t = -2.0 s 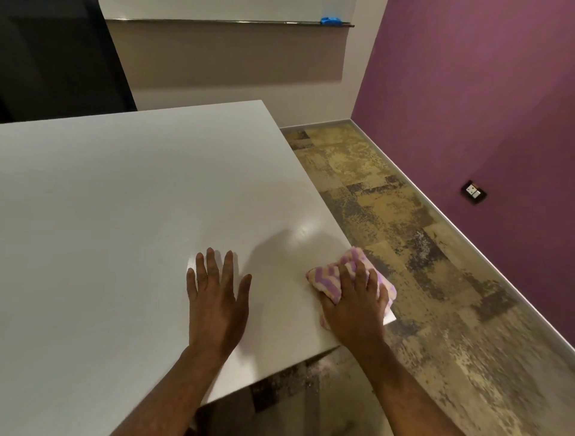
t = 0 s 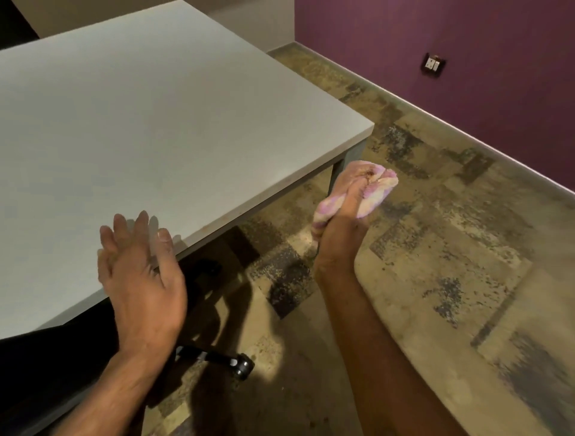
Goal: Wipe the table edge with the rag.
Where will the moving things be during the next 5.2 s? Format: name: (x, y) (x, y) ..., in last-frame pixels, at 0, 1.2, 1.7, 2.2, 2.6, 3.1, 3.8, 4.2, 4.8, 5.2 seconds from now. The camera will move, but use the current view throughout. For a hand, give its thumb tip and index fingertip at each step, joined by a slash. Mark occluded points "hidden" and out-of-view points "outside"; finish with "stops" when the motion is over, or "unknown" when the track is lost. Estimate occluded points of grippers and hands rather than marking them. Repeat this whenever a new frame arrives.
pink and cream zigzag rag: (357, 194) (209, 227) (272, 190) (238, 209) (299, 171) (357, 132) (323, 160) (276, 203) (167, 302) (277, 244)
left hand: (159, 235)/(141, 213) (90, 226)/(111, 202) (104, 220)/(117, 203) (164, 196)/(168, 183) (210, 172)/(202, 153) (203, 171)/(193, 148) (178, 186)/(166, 160) unknown
right hand: (359, 183)/(330, 194) (176, 233)/(219, 201) (250, 184)/(293, 172) (207, 207)/(250, 189) (278, 168)/(311, 155) (346, 121)/(371, 118) (305, 159)/(327, 144) unknown

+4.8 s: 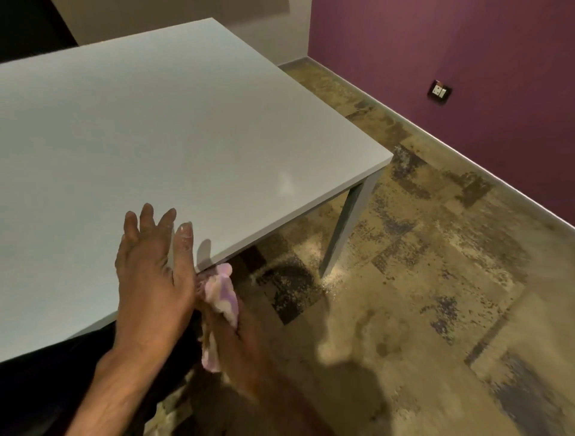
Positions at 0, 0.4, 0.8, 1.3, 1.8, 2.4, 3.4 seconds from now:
pink and cream zigzag rag: (218, 306) (313, 261) (388, 233) (480, 171) (445, 118) (455, 75) (370, 49)
left hand: (183, 227)/(174, 209) (237, 215)/(219, 194) (328, 181)/(296, 166) (418, 130)/(376, 124) (383, 100)/(355, 93) (392, 84)/(358, 87) (387, 90)/(358, 101)
right hand: (216, 294)/(196, 281) (324, 244)/(304, 241) (411, 215)/(389, 203) (495, 150)/(458, 154) (458, 97)/(429, 114) (454, 63)/(439, 77) (367, 49)/(358, 44)

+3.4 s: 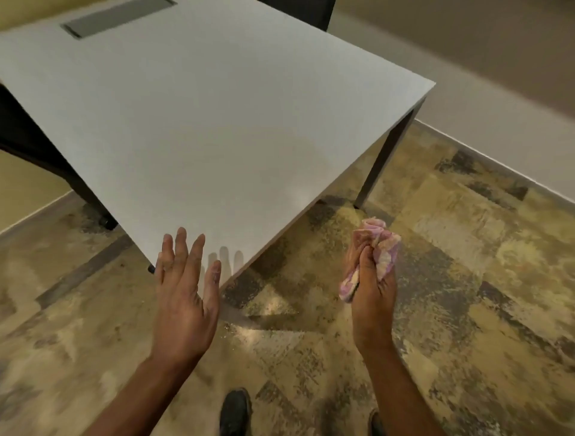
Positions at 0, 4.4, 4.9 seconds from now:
pink and cream zigzag rag: (371, 254) (274, 233) (269, 230)
left hand: (213, 267)/(199, 237) (216, 349)/(177, 350) unknown
right hand: (366, 250)/(370, 233) (269, 259)/(242, 262) unknown

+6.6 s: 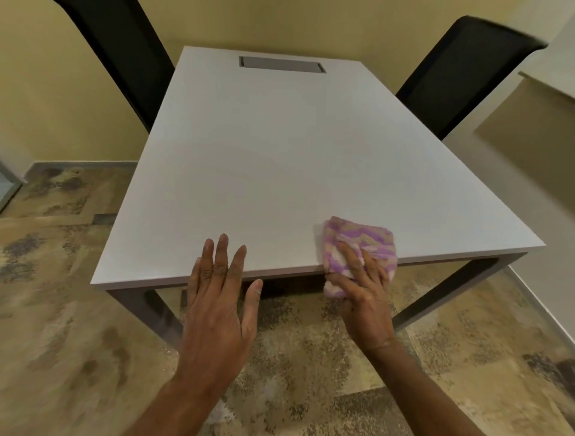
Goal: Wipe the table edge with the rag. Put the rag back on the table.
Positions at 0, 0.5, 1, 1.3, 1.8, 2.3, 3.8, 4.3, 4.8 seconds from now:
pink and cream zigzag rag: (359, 254) (334, 258) (265, 262) (257, 254) (345, 245) (328, 147) (253, 40) (303, 40) (309, 58)
left hand: (258, 284)/(243, 244) (290, 251)/(307, 260) (272, 258)/(270, 274) (249, 239)/(250, 250) (273, 119)/(305, 153) (232, 58)/(246, 128) (222, 30)/(214, 54) (285, 30)/(266, 41) (296, 62)/(281, 59)
right hand: (341, 289)/(326, 274) (333, 290)/(321, 250) (264, 306)/(273, 221) (212, 312)/(296, 201) (468, 181)/(372, 214) (406, 102)/(451, 32) (282, 3)/(292, 35) (328, 36)/(331, 41) (325, 54)/(337, 42)

